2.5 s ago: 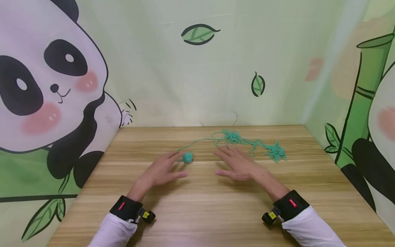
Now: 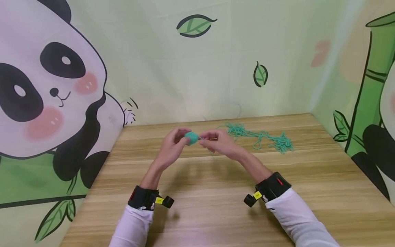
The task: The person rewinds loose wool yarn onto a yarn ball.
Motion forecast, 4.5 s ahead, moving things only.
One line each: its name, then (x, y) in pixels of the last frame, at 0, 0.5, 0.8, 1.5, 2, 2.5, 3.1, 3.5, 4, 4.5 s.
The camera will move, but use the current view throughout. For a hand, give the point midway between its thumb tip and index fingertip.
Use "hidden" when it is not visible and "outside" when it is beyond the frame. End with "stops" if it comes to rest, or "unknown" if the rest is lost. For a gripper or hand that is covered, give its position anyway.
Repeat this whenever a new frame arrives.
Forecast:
teal yarn ball: (191, 138) (201, 128) (205, 122) (219, 127) (223, 129) (223, 134) (218, 126) (223, 133) (222, 132) (214, 122)
loose teal yarn: (258, 137) (265, 137) (230, 138) (234, 135) (235, 136) (235, 139) (280, 142) (234, 138) (234, 144) (279, 142)
left hand: (189, 133) (198, 124) (202, 119) (217, 127) (219, 128) (220, 133) (215, 128) (219, 135) (218, 133) (208, 123)
right hand: (197, 139) (213, 130) (217, 126) (226, 121) (228, 120) (225, 125) (219, 133) (223, 121) (218, 127) (213, 137)

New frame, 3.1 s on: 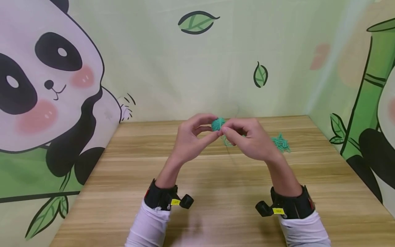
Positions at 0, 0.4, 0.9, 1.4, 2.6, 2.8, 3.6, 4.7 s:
teal yarn ball: (218, 125) (223, 133) (222, 131) (214, 121) (220, 134) (222, 138) (221, 138) (213, 125)
loose teal yarn: (280, 143) (234, 138) (234, 144) (279, 144) (281, 143) (282, 143) (283, 143) (245, 142)
left hand: (216, 127) (219, 134) (218, 132) (209, 122) (214, 133) (216, 137) (216, 138) (209, 126)
right hand: (219, 133) (224, 120) (219, 126) (214, 136) (218, 136) (218, 132) (222, 128) (217, 140)

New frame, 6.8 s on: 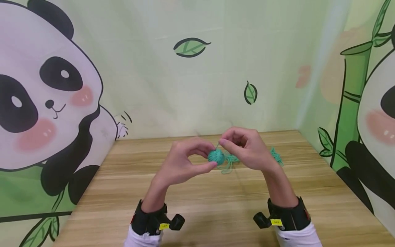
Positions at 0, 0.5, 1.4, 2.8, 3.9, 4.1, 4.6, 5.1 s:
teal yarn ball: (216, 158) (213, 152) (207, 137) (216, 161) (209, 142) (207, 139) (206, 141) (213, 153)
loose teal yarn: (232, 161) (233, 167) (229, 170) (235, 166) (232, 168) stops
left hand: (212, 156) (211, 152) (203, 139) (211, 158) (206, 142) (203, 140) (202, 139) (208, 152)
right hand: (217, 142) (217, 144) (208, 151) (217, 145) (214, 152) (211, 156) (208, 158) (211, 150)

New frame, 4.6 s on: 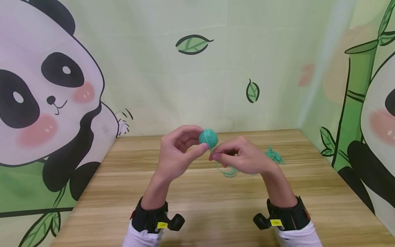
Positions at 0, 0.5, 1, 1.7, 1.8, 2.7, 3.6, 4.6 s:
teal yarn ball: (208, 139) (215, 151) (220, 163) (217, 156) (217, 154) (206, 135) (220, 162) (217, 152)
left hand: (203, 138) (210, 150) (216, 160) (214, 154) (213, 152) (201, 134) (214, 159) (213, 151)
right hand: (210, 157) (213, 149) (219, 145) (225, 141) (224, 142) (212, 156) (218, 144) (224, 142)

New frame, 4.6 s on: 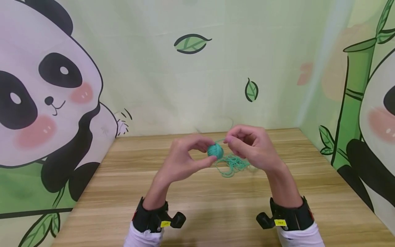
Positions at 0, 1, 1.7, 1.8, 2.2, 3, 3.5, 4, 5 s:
teal yarn ball: (215, 152) (206, 135) (208, 142) (211, 146) (219, 163) (218, 160) (213, 143) (210, 138) (220, 159)
loose teal yarn: (236, 164) (233, 169) (236, 168) (236, 167) (239, 167) (241, 169) (239, 169) (239, 171) (242, 170)
left hand: (212, 151) (202, 135) (204, 141) (206, 145) (213, 159) (215, 158) (209, 143) (205, 137) (214, 156)
right hand: (222, 142) (212, 154) (212, 153) (213, 150) (218, 146) (221, 144) (219, 148) (212, 153) (217, 147)

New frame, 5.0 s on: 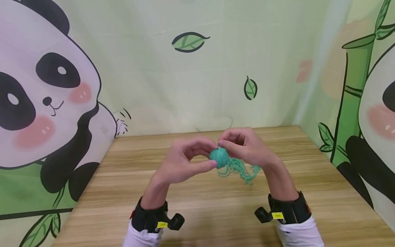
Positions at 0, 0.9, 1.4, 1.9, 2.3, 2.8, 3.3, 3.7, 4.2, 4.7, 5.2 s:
teal yarn ball: (219, 158) (217, 152) (211, 140) (208, 135) (212, 142) (220, 157) (220, 156) (217, 150) (210, 137) (211, 139) (218, 151)
left hand: (212, 155) (213, 151) (207, 140) (203, 136) (206, 141) (213, 154) (214, 154) (213, 148) (205, 138) (205, 139) (211, 150)
right hand: (216, 146) (223, 142) (214, 151) (210, 156) (214, 153) (218, 142) (222, 140) (224, 141) (214, 151) (212, 152) (216, 144)

